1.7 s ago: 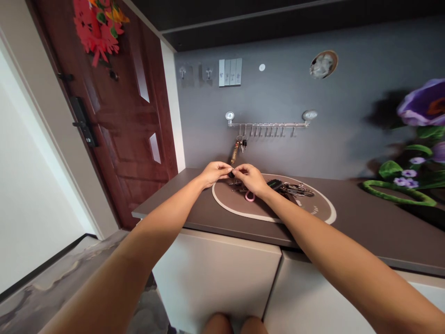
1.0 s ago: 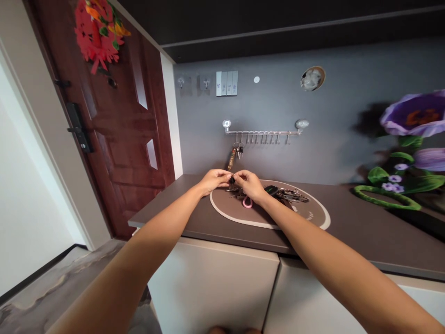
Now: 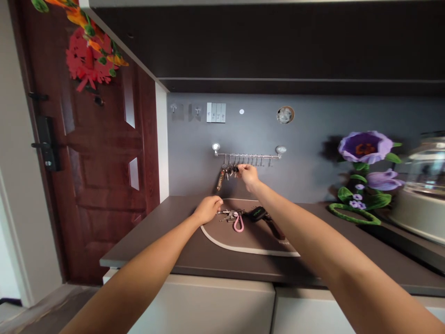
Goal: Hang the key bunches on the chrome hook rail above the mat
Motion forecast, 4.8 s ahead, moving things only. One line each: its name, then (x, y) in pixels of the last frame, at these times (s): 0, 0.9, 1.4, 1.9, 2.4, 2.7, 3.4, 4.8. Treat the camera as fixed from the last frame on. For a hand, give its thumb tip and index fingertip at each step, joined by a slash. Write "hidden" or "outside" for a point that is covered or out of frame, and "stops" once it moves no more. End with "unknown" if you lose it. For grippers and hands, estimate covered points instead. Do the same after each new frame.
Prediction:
left hand: (222, 201)/(223, 207) (222, 201)/(222, 209) (222, 202)/(223, 207) (220, 203)/(223, 203) (219, 210)/(226, 209) (220, 211)/(224, 211) (218, 212)/(220, 212) (223, 198)/(220, 201)
right hand: (239, 166)/(237, 167) (238, 168)/(237, 168) (237, 170)/(237, 170) (235, 188)/(233, 184) (235, 205)/(230, 202) (233, 205)/(229, 203) (233, 206)/(228, 203) (223, 204)/(222, 205)

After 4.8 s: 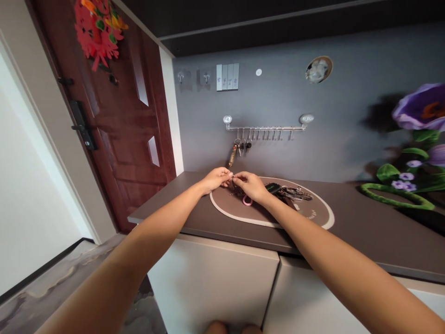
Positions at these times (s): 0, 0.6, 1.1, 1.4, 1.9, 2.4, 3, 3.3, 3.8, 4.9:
slim metal key on a ring: (233, 179) (242, 174) (257, 150) (255, 145) stops
key bunch with round tag: (240, 191) (240, 191) (240, 191) (240, 191) (240, 191) (240, 191) (240, 191) (240, 191) (240, 191) (237, 179)
left hand: (235, 173)/(231, 176) (245, 165)/(240, 168) (243, 169)/(241, 172) (241, 174)/(241, 178) (240, 175)/(240, 178) (239, 174)/(239, 177) (239, 174)/(241, 177) (240, 180)/(242, 179) (239, 188)/(237, 190) (235, 165)/(233, 170)
right hand: (234, 179)/(233, 180) (244, 167)/(242, 170) (260, 145)/(259, 146) (259, 139)/(259, 139) (258, 139)/(257, 139) (256, 145)/(255, 144) (257, 154)/(257, 150) (255, 164)/(253, 159) (252, 179)/(247, 175) (248, 182)/(244, 183)

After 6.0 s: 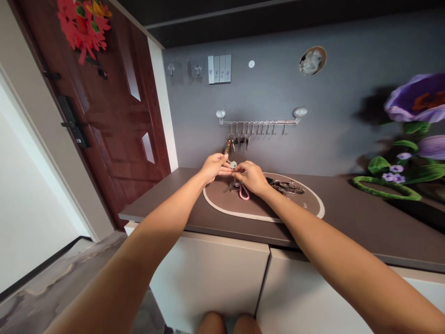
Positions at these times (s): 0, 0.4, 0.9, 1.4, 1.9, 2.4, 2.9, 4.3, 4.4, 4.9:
key bunch with round tag: (233, 166) (233, 163) (235, 164) (241, 163) (243, 160) (251, 146) (252, 138) (251, 142) stops
left hand: (229, 154)/(228, 161) (227, 152)/(227, 160) (228, 158)/(228, 164) (236, 164)/(236, 173) (237, 168)/(236, 174) (238, 172)/(236, 179) (238, 174)/(236, 180) (236, 174)/(236, 179) (236, 175)/(236, 178) (235, 181)/(236, 182)
right hand: (234, 174)/(234, 172) (237, 169)/(235, 169) (243, 162)/(241, 164) (247, 158)/(246, 160) (250, 156)/(249, 159) (257, 140)/(257, 143) (258, 131)/(258, 132) (257, 145)/(257, 143) (257, 148)/(258, 145) (250, 168)/(247, 164)

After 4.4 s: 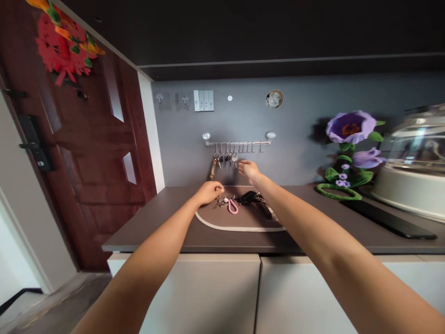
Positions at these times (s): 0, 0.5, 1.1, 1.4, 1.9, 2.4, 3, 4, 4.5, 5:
key bunch with pink loop: (231, 205) (231, 205) (231, 205) (227, 202) (226, 198) (225, 193) (228, 192) (233, 189) (243, 182) (242, 171)
left hand: (223, 190)/(223, 193) (222, 196)/(223, 197) (223, 199)/(221, 200) (221, 195)/(221, 196) (220, 182)/(220, 184) (222, 178)/(220, 179) (221, 178)/(219, 179) (227, 184)/(226, 184) (227, 190)/(227, 194) (227, 191)/(227, 196)
right hand: (239, 164)/(239, 162) (234, 183)/(232, 180) (233, 189)/(227, 187) (232, 189)/(226, 187) (230, 188)/(225, 183) (223, 187)/(222, 185) (228, 182)/(227, 183) (234, 176)/(233, 178) (242, 168)/(244, 170) unknown

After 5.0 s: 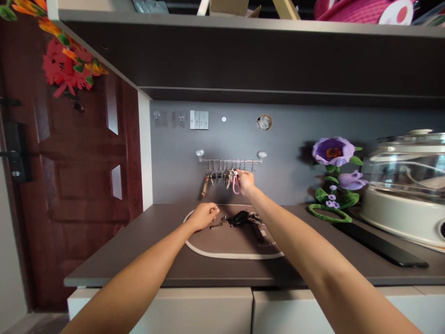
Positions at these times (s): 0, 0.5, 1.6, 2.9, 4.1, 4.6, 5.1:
left hand: (218, 210)/(218, 215) (219, 211)/(218, 216) (218, 211)/(218, 216) (224, 221)/(222, 220) (213, 216)/(212, 221) (210, 202)/(208, 207) (213, 197)/(210, 203)

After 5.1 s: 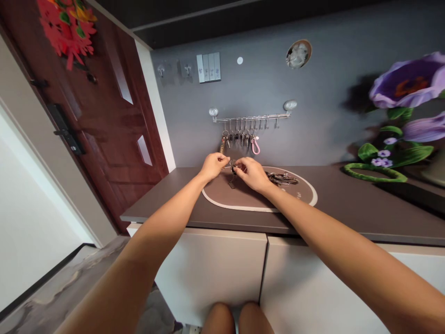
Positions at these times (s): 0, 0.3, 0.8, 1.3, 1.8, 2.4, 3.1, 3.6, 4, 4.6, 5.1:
dark key bunch with metal tag: (234, 172) (233, 172) (238, 171) (246, 163) (250, 162) (265, 148) (262, 137) (262, 141) stops
left hand: (231, 158)/(228, 164) (234, 159)/(230, 164) (232, 158)/(230, 162) (237, 162)/(235, 162) (244, 172)/(243, 169) (240, 170)/(243, 173) (241, 171)/(244, 174) (240, 171)/(243, 174) (241, 172)/(243, 175) (243, 174)/(245, 177) (250, 172)/(251, 173)
right hand: (236, 168)/(234, 166) (234, 169)/(235, 168) (240, 162)/(240, 165) (247, 153)/(248, 156) (253, 152)/(252, 153) (261, 135)/(263, 138) (260, 128)/(263, 128) (260, 130)/(262, 131) (261, 137)/(261, 135) (264, 147)/(264, 145) (269, 152)/(269, 149)

